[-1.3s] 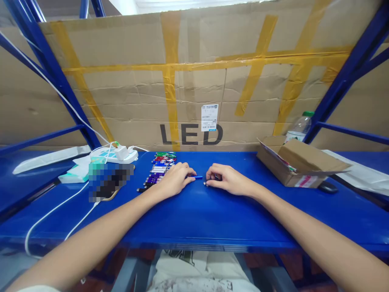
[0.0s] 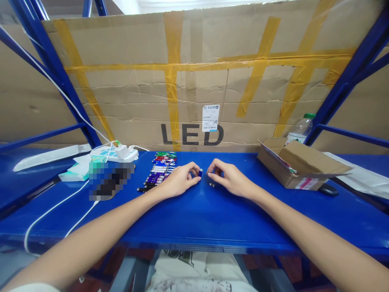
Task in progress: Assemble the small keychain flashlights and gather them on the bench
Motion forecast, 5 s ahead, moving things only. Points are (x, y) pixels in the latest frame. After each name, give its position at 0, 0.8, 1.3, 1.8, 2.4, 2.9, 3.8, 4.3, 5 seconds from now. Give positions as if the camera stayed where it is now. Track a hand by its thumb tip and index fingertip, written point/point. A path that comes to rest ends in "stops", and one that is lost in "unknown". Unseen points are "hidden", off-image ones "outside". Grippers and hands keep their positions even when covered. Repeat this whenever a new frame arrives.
blue flashlight body: (200, 173) (202, 178) (204, 180) (204, 180) (204, 180) (205, 176) (200, 172) stops
left hand: (201, 179)/(200, 174) (206, 185)/(204, 181) (207, 185)/(204, 182) (207, 185)/(204, 182) (207, 186)/(205, 181) (207, 181)/(206, 176) (205, 175)/(199, 167) (202, 177)/(202, 172) (204, 178)/(208, 172)
right hand: (208, 174)/(210, 175) (206, 176)/(204, 174) (206, 178)/(204, 172) (206, 178)/(204, 173) (206, 179)/(205, 175) (208, 169)/(206, 168) (211, 164)/(209, 166) (210, 165)/(209, 168) (208, 173)/(208, 176)

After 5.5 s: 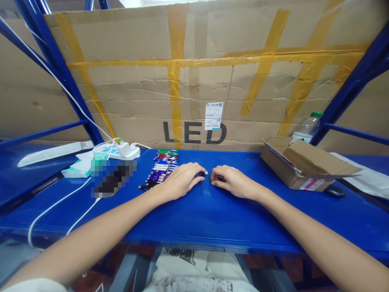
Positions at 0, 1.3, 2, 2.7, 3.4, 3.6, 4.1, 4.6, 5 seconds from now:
left hand: (203, 178)/(205, 174) (203, 179)/(206, 176) (204, 179)/(206, 176) (204, 180)/(206, 176) (209, 183)/(209, 181) (210, 183)/(209, 184) (209, 183)/(208, 182) (207, 183)/(210, 181) (206, 182)/(210, 180)
right hand: (212, 182)/(214, 183) (210, 182)/(214, 184) (215, 184)/(215, 185) (217, 186)/(215, 187) (211, 175)/(211, 176) (210, 176)/(210, 176) (210, 176)/(209, 177) (216, 167)/(219, 173) (217, 179)/(220, 182)

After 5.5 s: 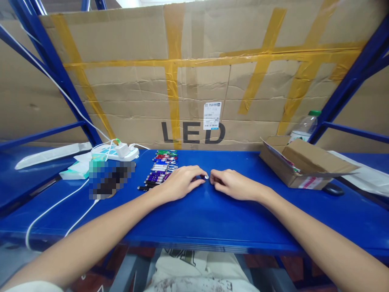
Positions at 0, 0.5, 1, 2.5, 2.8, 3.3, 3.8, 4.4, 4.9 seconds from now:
right hand: (216, 184)/(214, 186) (212, 187)/(216, 187) (215, 183)/(217, 184) (209, 175)/(210, 176) (209, 176)/(210, 177) (209, 177)/(208, 177) stops

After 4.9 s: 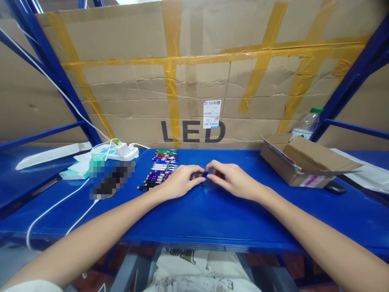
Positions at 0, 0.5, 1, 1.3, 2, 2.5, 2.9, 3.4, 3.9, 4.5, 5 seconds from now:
right hand: (208, 176)/(207, 175) (208, 176)/(207, 175) (209, 176)/(208, 176) (216, 162)/(215, 162) (218, 172)/(219, 161) (220, 174)/(219, 174) (216, 177)/(216, 178) (214, 172)/(215, 175) (211, 169)/(211, 172) (210, 170)/(211, 172) (211, 171)/(211, 176)

